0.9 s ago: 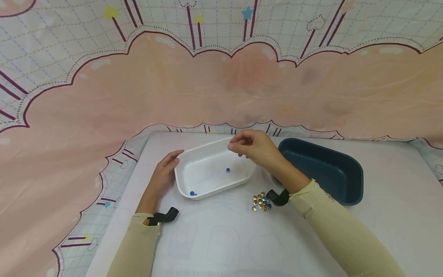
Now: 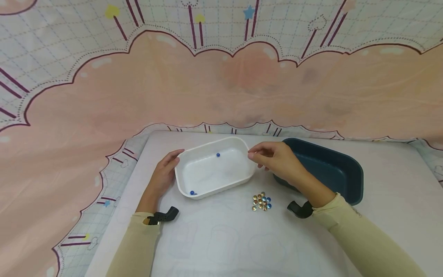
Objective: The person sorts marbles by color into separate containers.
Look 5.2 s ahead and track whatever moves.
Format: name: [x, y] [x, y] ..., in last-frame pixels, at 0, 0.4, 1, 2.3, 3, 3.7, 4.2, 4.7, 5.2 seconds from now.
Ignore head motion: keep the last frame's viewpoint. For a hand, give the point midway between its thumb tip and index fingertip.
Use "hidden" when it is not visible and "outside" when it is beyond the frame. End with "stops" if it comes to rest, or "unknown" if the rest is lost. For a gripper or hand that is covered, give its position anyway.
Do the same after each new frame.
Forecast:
right hand: [244, 155] [250, 162] [255, 177] [263, 199] stops

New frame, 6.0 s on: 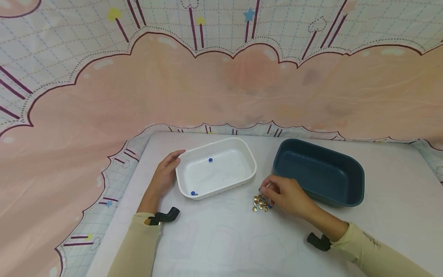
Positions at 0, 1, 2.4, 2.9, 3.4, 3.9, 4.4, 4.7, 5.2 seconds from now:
blue marble: [260, 189] [254, 176] [240, 155] [235, 149] [229, 145] [227, 146] [226, 147] [227, 147] [191, 190]
right hand: [257, 192] [250, 177] [237, 156] [232, 149] [226, 145] stops

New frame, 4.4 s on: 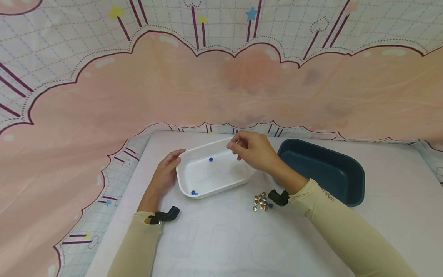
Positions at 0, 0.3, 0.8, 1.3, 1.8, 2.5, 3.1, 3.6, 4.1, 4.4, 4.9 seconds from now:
blue marble: [228, 146] [228, 147] [192, 189] stops
right hand: [224, 146] [225, 146] [226, 147] [234, 150] [241, 159] [251, 177] [263, 193] [267, 203] [266, 205] stops

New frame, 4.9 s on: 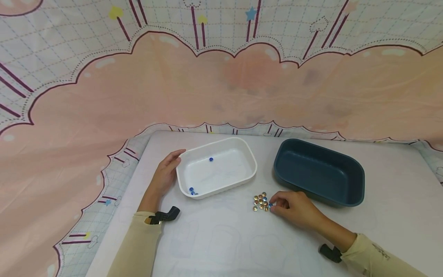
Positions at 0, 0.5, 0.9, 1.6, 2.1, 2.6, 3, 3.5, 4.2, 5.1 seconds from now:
blue marble: [271, 205] [271, 205] [270, 204] [270, 202] [268, 198] [266, 193] [264, 187] [261, 181] [255, 172] [244, 162]
right hand: [267, 206] [266, 206] [267, 206] [266, 204] [265, 201] [263, 196] [262, 191] [258, 183] [252, 174] [240, 164]

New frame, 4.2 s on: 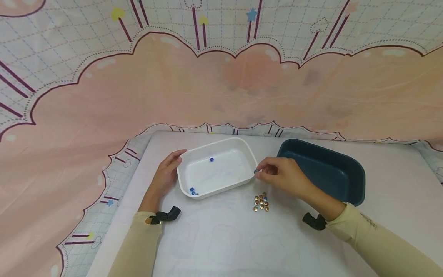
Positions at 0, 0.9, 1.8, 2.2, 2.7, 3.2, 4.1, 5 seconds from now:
blue marble: [255, 172] [244, 161] [238, 155] [238, 156] [245, 176] stops
right hand: [252, 174] [240, 164] [235, 159] [235, 159] [235, 158] [238, 160] [251, 170] [256, 183]

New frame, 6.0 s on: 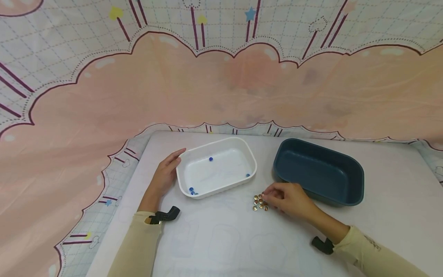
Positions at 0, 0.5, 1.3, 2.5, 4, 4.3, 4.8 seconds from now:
blue marble: [265, 198] [265, 198] [264, 198] [259, 198] [259, 195] [259, 192] [260, 190]

